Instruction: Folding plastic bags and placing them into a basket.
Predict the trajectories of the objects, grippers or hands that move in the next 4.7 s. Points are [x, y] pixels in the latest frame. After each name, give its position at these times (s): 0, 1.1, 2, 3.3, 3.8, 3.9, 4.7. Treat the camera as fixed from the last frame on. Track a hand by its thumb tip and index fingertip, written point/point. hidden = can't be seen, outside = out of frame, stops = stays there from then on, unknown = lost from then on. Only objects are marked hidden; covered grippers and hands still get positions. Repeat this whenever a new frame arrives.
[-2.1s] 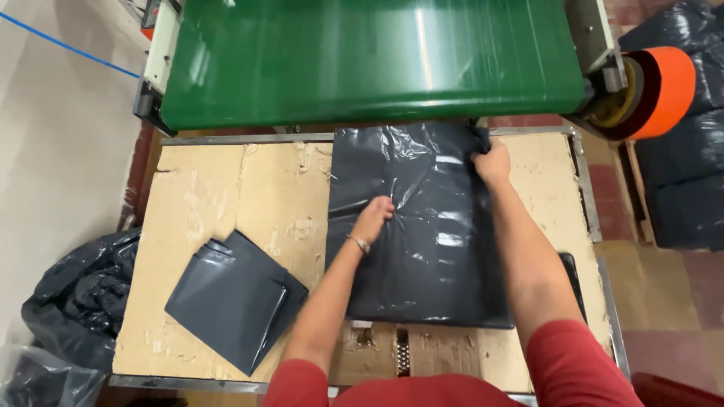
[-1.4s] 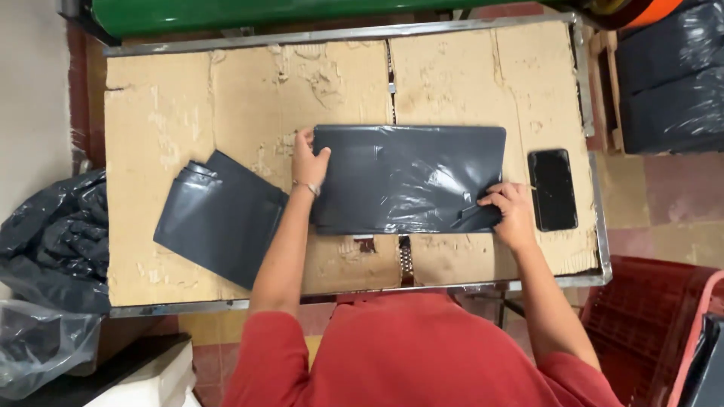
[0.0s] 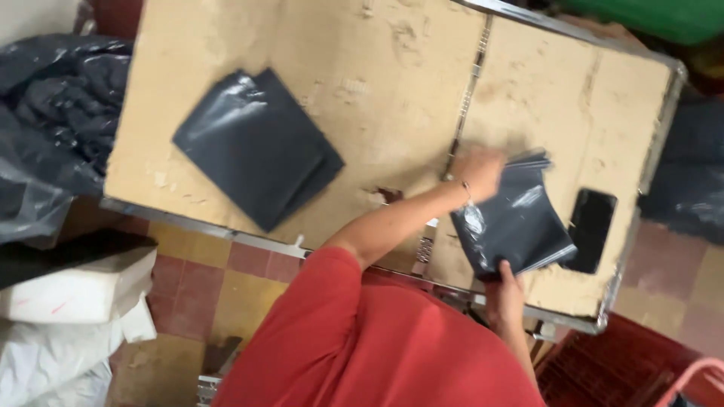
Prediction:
dark gray plastic bag: [258, 147] [260, 165] hidden hidden hidden hidden hidden
dark gray plastic bag: [512, 217] [310, 139] [255, 179] outside hidden hidden hidden
left hand: [498, 179]/[498, 173] [229, 103]/[225, 99] [275, 140]/[262, 117] [348, 131]/[348, 127] [276, 98]/[280, 94] [258, 81]/[259, 73] [310, 132]/[314, 127]
right hand: [507, 261]/[505, 259] [340, 187]/[347, 191] [299, 202]/[353, 165] [583, 324]/[614, 326] [426, 33]/[416, 36] [420, 19]/[407, 25] [298, 25]/[306, 23]

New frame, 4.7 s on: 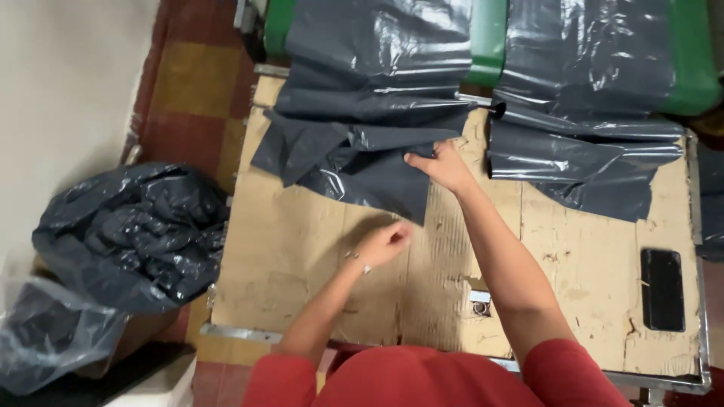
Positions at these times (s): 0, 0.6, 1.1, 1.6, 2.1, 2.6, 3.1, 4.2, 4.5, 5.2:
dark gray plastic bag: [368, 107] [381, 217] [390, 243] [377, 230] [370, 227] [361, 237] [357, 238] [354, 379] [379, 272] [387, 180]
left hand: [410, 239]/[411, 232] [265, 274]/[262, 275] [355, 301]/[351, 285] [323, 268]/[300, 264] [302, 245]/[297, 247] [337, 265]/[316, 263] [389, 348]/[397, 326] outside [255, 233]/[263, 227] [322, 130]/[303, 114]
right hand: [407, 157]/[411, 154] [453, 264]/[460, 252] [463, 234]/[464, 221] [469, 231]/[469, 224] [463, 232]/[459, 246] [450, 263]/[453, 252] [428, 276]/[436, 280] outside [526, 279]/[526, 269] [440, 114]/[466, 95]

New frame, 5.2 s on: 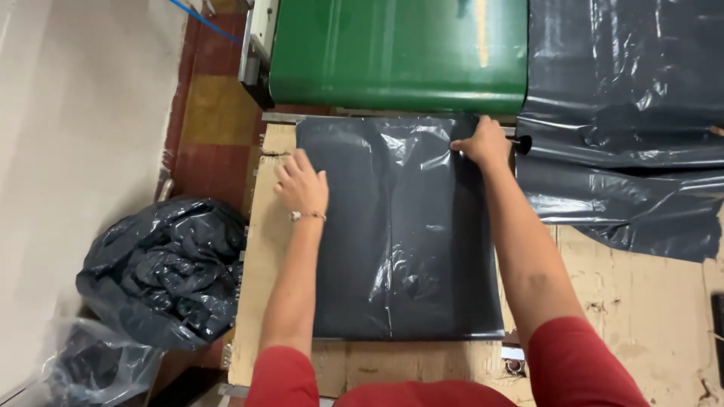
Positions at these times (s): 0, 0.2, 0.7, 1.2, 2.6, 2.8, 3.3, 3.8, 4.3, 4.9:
dark gray plastic bag: [398, 226] [394, 230] [383, 270] [383, 288] [355, 300] stops
dark gray plastic bag: [622, 124] [622, 124] [622, 124] [622, 124] [537, 120] [538, 120] [545, 203] [559, 202] [555, 344] [505, 229]
left hand: [329, 176]/[308, 163] [399, 218]/[392, 202] [292, 203]/[328, 205] [335, 347]/[329, 319] [514, 196]/[494, 198] [506, 187]/[495, 186] [463, 289]/[458, 284] [484, 333]/[508, 310] outside [486, 178]/[467, 178]
right hand: [454, 147]/[481, 124] [455, 143]/[467, 127] [476, 295]/[466, 293] [458, 342]/[454, 316] [690, 190]/[717, 186] [688, 194]/[707, 190] [712, 352]/[699, 340] outside outside [684, 183]/[654, 207]

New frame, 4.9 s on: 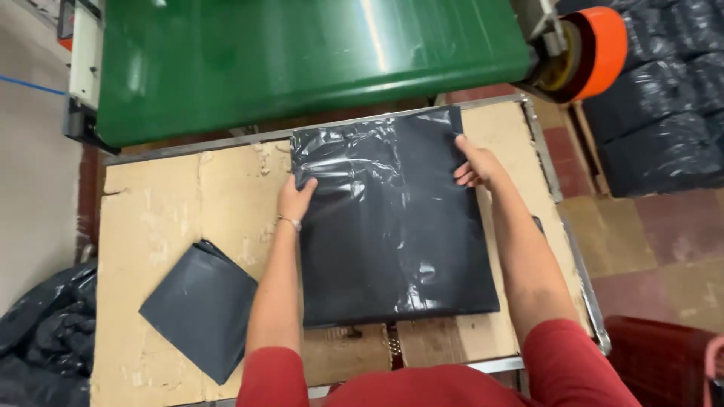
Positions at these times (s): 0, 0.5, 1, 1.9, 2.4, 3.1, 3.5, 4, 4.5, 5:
dark gray plastic bag: [394, 217] [388, 217] [388, 275] [436, 280] [436, 275] [200, 311] [209, 326] outside outside outside
left hand: [313, 174]/[304, 178] [375, 221]/[372, 209] [307, 236]/[307, 229] [396, 232]/[399, 261] [415, 248]/[399, 234] [173, 284]/[153, 273] [204, 285]/[192, 271] outside/[402, 388] outside outside
right hand: [461, 142]/[457, 167] [431, 148]/[431, 134] [467, 302]/[454, 296] [465, 331]/[456, 329] [470, 329]/[469, 330] [253, 325]/[259, 317] [246, 335]/[278, 293] outside outside outside

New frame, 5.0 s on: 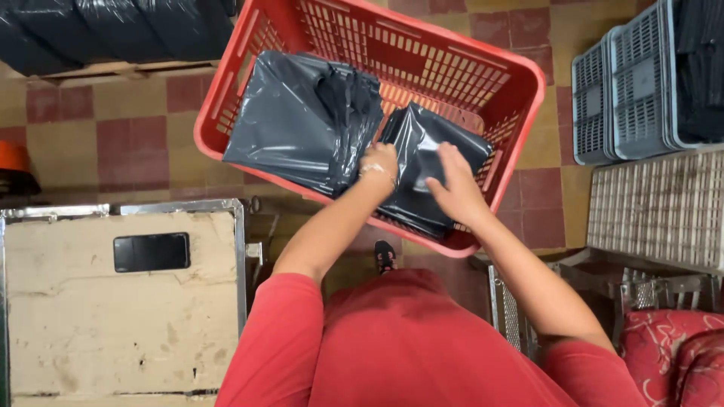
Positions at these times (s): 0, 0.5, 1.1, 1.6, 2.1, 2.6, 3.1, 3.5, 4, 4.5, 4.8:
dark gray plastic bag: hidden hidden outside outside outside [72, 305] stops
left hand: [392, 162]/[388, 155] [433, 218]/[429, 192] outside outside outside outside outside outside outside outside outside
right hand: [430, 180]/[441, 145] [410, 161]/[414, 125] [135, 364]/[140, 353] outside [73, 344]/[87, 339] outside outside outside outside outside outside

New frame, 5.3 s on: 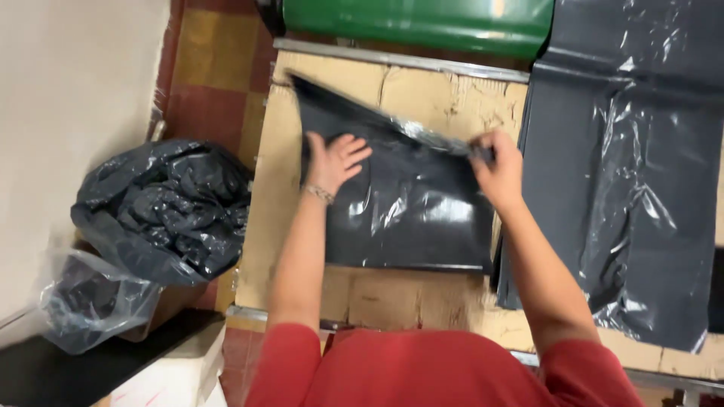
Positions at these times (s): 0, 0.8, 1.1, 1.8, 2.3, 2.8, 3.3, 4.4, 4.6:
dark gray plastic bag: [402, 181] [395, 219] [393, 213] [395, 235] [365, 242] stops
dark gray plastic bag: [628, 170] [628, 170] [628, 170] [628, 170] [588, 206] [562, 177] [561, 182] [589, 242] [573, 334]
left hand: [326, 135]/[348, 136] [399, 203]/[393, 171] [345, 262]/[332, 216] [334, 212]/[349, 216] [385, 225]/[378, 200] [566, 300]/[571, 259] [546, 310]/[558, 259] outside/[525, 398] outside
right hand: [473, 153]/[480, 146] [388, 200]/[401, 168] [443, 205]/[462, 178] [424, 288]/[410, 287] [591, 282]/[595, 279] [656, 238]/[667, 244] [675, 217]/outside outside outside

